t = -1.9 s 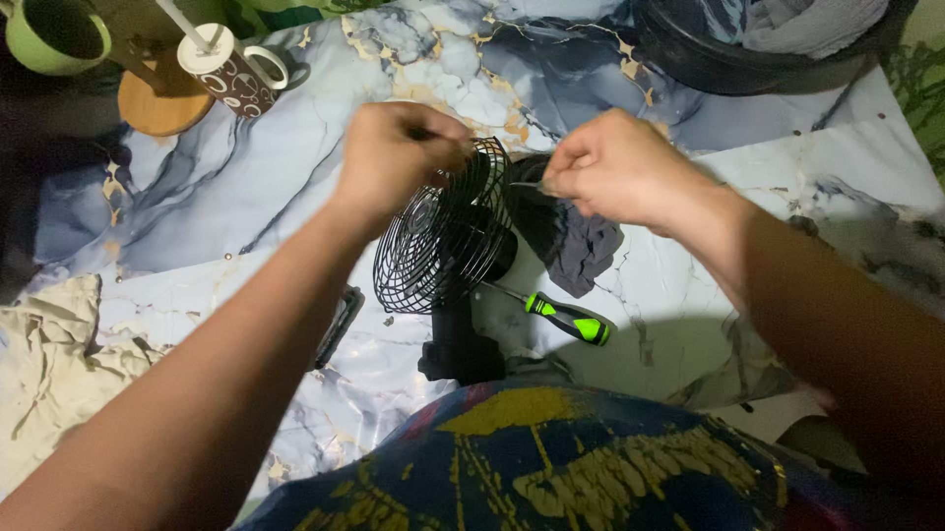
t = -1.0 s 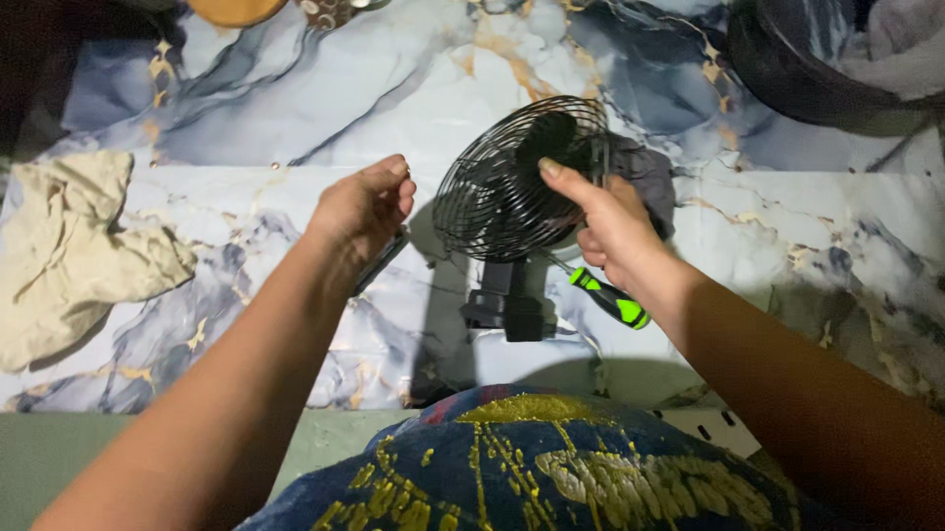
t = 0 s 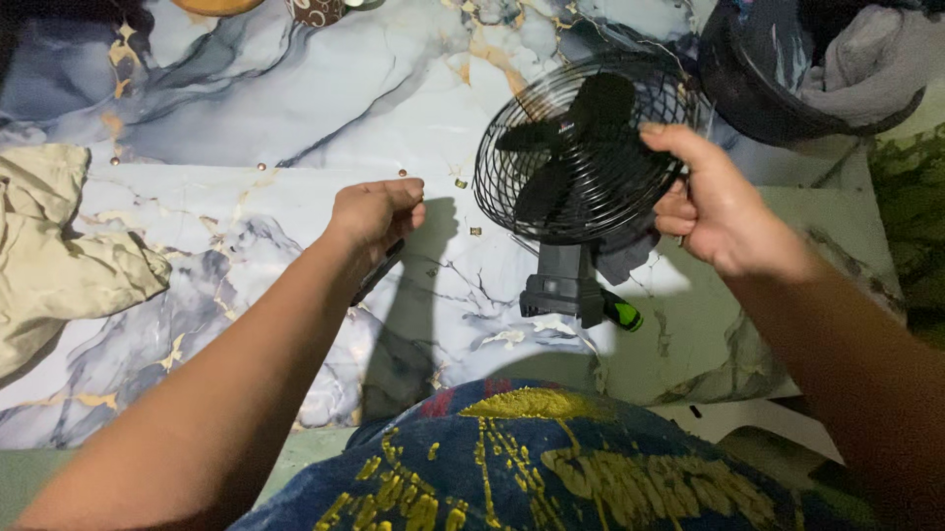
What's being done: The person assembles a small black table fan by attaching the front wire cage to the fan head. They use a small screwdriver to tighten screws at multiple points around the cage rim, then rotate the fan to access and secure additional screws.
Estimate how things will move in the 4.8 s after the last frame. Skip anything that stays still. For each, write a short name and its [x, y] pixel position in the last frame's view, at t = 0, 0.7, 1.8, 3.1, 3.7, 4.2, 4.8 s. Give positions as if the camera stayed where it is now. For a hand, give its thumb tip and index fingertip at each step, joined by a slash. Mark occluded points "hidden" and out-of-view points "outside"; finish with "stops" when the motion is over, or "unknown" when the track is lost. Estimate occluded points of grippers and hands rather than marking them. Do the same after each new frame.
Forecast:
small black table fan: [583, 165] [548, 202] [534, 201] [563, 221] [567, 218] [547, 212] [505, 203]
thin metal tweezers: hidden hidden [623, 183] [676, 177] [682, 181] [663, 172] [593, 152]
left hand: [415, 192]/[423, 191] [434, 191]/[439, 188] [444, 121]/[456, 106] [438, 216]/[445, 213] [439, 258]/[449, 245] [425, 244]/[432, 238] [383, 193]/[375, 191]
right hand: [655, 140]/[648, 141] [586, 176]/[583, 191] [636, 207]/[614, 180] [632, 188]/[623, 194] [647, 194]/[651, 214] [627, 188]/[623, 196] [546, 164]/[559, 185]

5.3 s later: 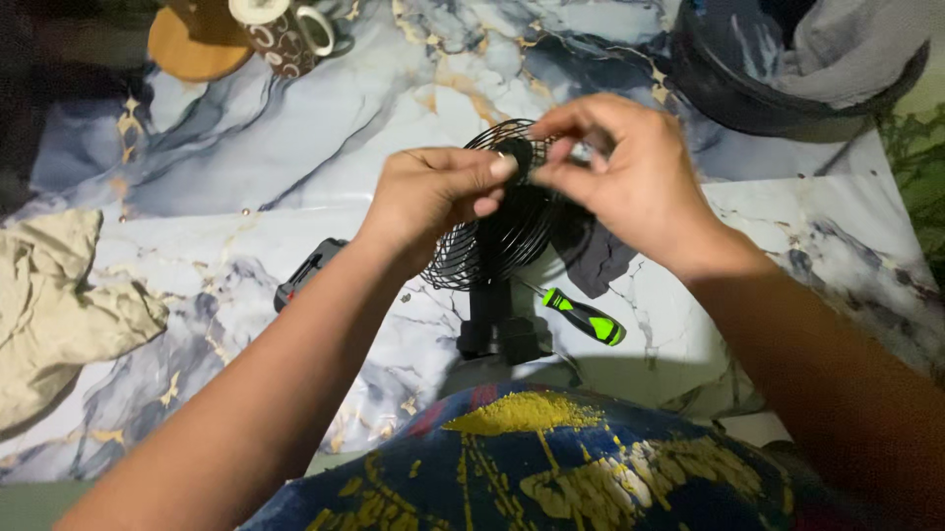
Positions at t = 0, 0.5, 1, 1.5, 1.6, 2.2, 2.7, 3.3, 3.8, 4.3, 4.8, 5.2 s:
thin metal tweezers: [582, 152] [585, 158] [618, 100] [610, 139] [609, 140] [607, 182] [603, 190] [597, 191] [610, 209] [607, 209] [609, 209] [612, 201]
small metal cage clip: [511, 164] [538, 191] [552, 142] [553, 182] [551, 182] [541, 175] [548, 171] [552, 172] [562, 180] [566, 183] [576, 189] [581, 188]
left hand: [504, 167]/[505, 168] [526, 178]/[533, 192] [537, 121]/[553, 133] [537, 165]/[546, 178] [536, 163]/[550, 179] [526, 167]/[532, 165] [528, 169]/[534, 167] [532, 171]/[537, 169] [544, 178]/[550, 175] [547, 178]/[552, 175] [537, 182]/[542, 175] [497, 173]/[507, 161]
right hand: [547, 175]/[547, 140] [538, 207]/[545, 185] [571, 151]/[579, 137] [571, 188]/[575, 165] [574, 191]/[576, 170] [618, 183]/[591, 187] [616, 205]/[595, 194] [615, 207]/[603, 196] [601, 204]/[602, 213] [599, 209]/[604, 219] [606, 211]/[615, 223] [611, 199]/[624, 212]

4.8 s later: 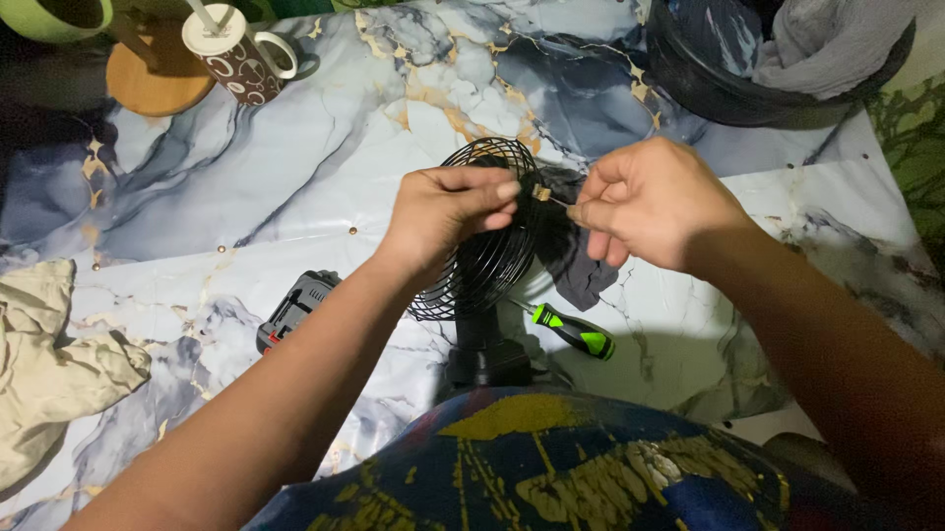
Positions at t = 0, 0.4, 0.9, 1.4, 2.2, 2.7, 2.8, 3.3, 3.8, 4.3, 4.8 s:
small black table fan: [480, 254] [480, 254] [480, 254] [460, 251] [465, 252] [462, 252] [462, 252] [458, 249] [451, 251] [453, 250] [467, 251]
thin metal tweezers: [576, 211] [580, 202] [604, 181] [609, 174] [616, 172] [614, 161] [617, 160] [601, 148] [580, 128] [595, 140] [614, 180]
small metal cage clip: [542, 193] [549, 192] [550, 179] [553, 179] [554, 186] [553, 182] [557, 182] [550, 179] [545, 172] [542, 175] [538, 177]
left hand: [505, 189]/[510, 181] [465, 183]/[475, 170] [457, 173]/[468, 173] [492, 200]/[492, 201] [501, 208]/[486, 213] [502, 207]/[492, 210] [503, 207]/[493, 208] [512, 198]/[498, 199] [514, 204]/[498, 201] [515, 201]/[503, 204] [514, 208]/[503, 208]
right hand: [573, 213]/[584, 224] [578, 200]/[593, 212] [579, 176]/[589, 186] [580, 173]/[595, 179] [584, 175]/[590, 181] [580, 174]/[595, 179] [583, 173]/[599, 177] [577, 166]/[591, 167] [556, 159]/[565, 156] [564, 161]/[573, 165] [569, 179]/[583, 188]

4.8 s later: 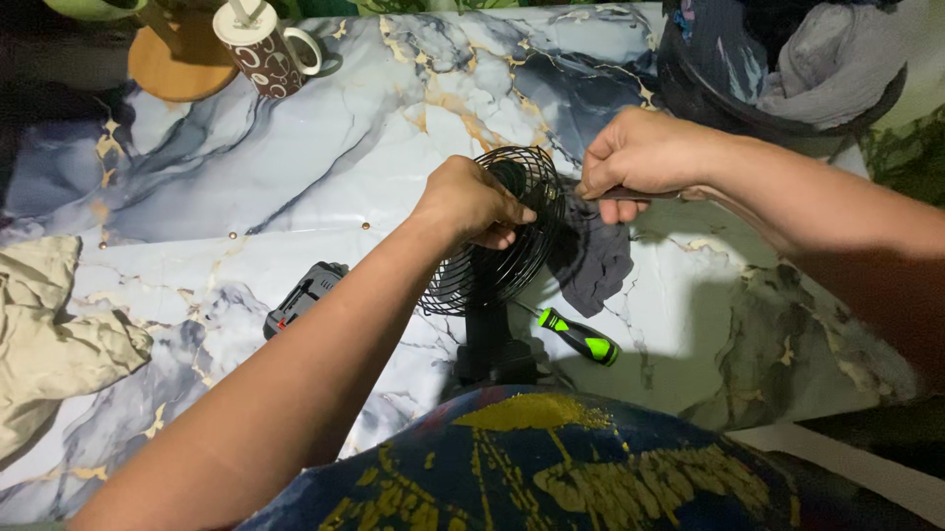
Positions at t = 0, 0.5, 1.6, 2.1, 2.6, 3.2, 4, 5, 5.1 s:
small black table fan: [493, 251] [490, 245] [504, 256] [509, 253] [504, 249] [502, 250] [504, 247] [507, 244] [515, 244]
left hand: [529, 216]/[517, 215] [511, 171]/[513, 165] [552, 186]/[545, 168] [550, 198]/[541, 175] [540, 195]/[549, 173] [537, 188]/[543, 173] [527, 184]/[545, 168] [533, 167]/[535, 148] [526, 158]/[526, 146]
right hand: [584, 191]/[596, 201] [587, 190]/[590, 201] [575, 188]/[581, 195] stops

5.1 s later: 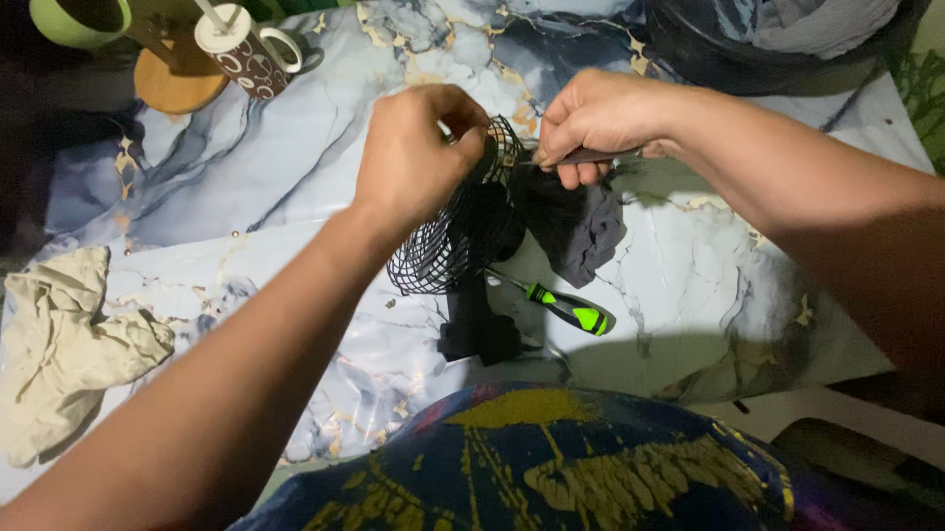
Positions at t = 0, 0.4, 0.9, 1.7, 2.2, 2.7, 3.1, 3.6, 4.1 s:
green and black screwdriver: [561, 304] [561, 304] [573, 327] [575, 365] [538, 289] [489, 47] [511, 31] [524, 21] [519, 32]
thin metal tweezers: [588, 155] [579, 157] [580, 159] [585, 161] [585, 159] [601, 163] [601, 169] stops
left hand: [480, 134]/[482, 121] [511, 299]/[520, 304] [545, 314]/[556, 306] [550, 351]/[558, 342] [545, 295]/[553, 247] outside outside outside outside

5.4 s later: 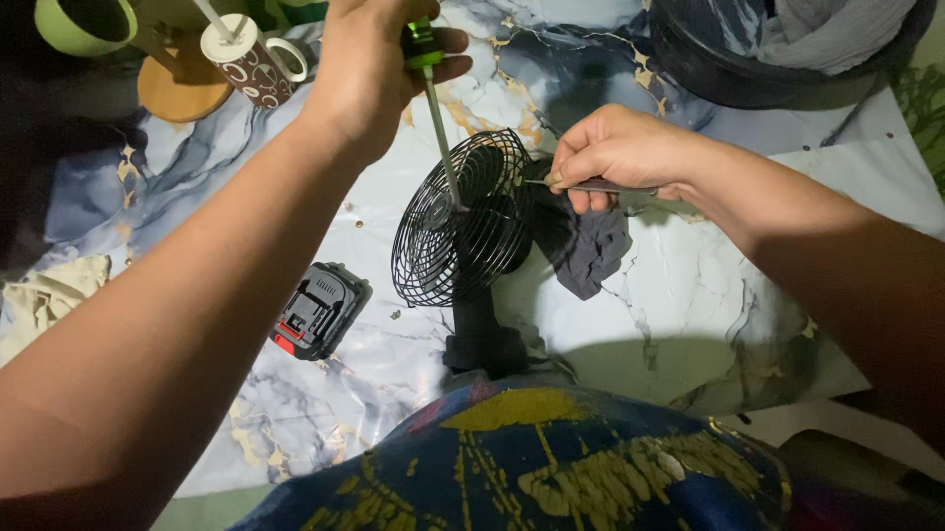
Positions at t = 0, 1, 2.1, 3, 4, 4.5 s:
green and black screwdriver: [427, 71] [461, 146] [328, 154] [377, 233] stops
black and red battery pack: [320, 311] [320, 311] [320, 311] [320, 311] [291, 306] [299, 296]
left hand: outside [493, 164]/[479, 156] [349, 118]/[346, 129] [326, 171]/[310, 168] [295, 248]/[284, 243] [342, 324]/[299, 263]

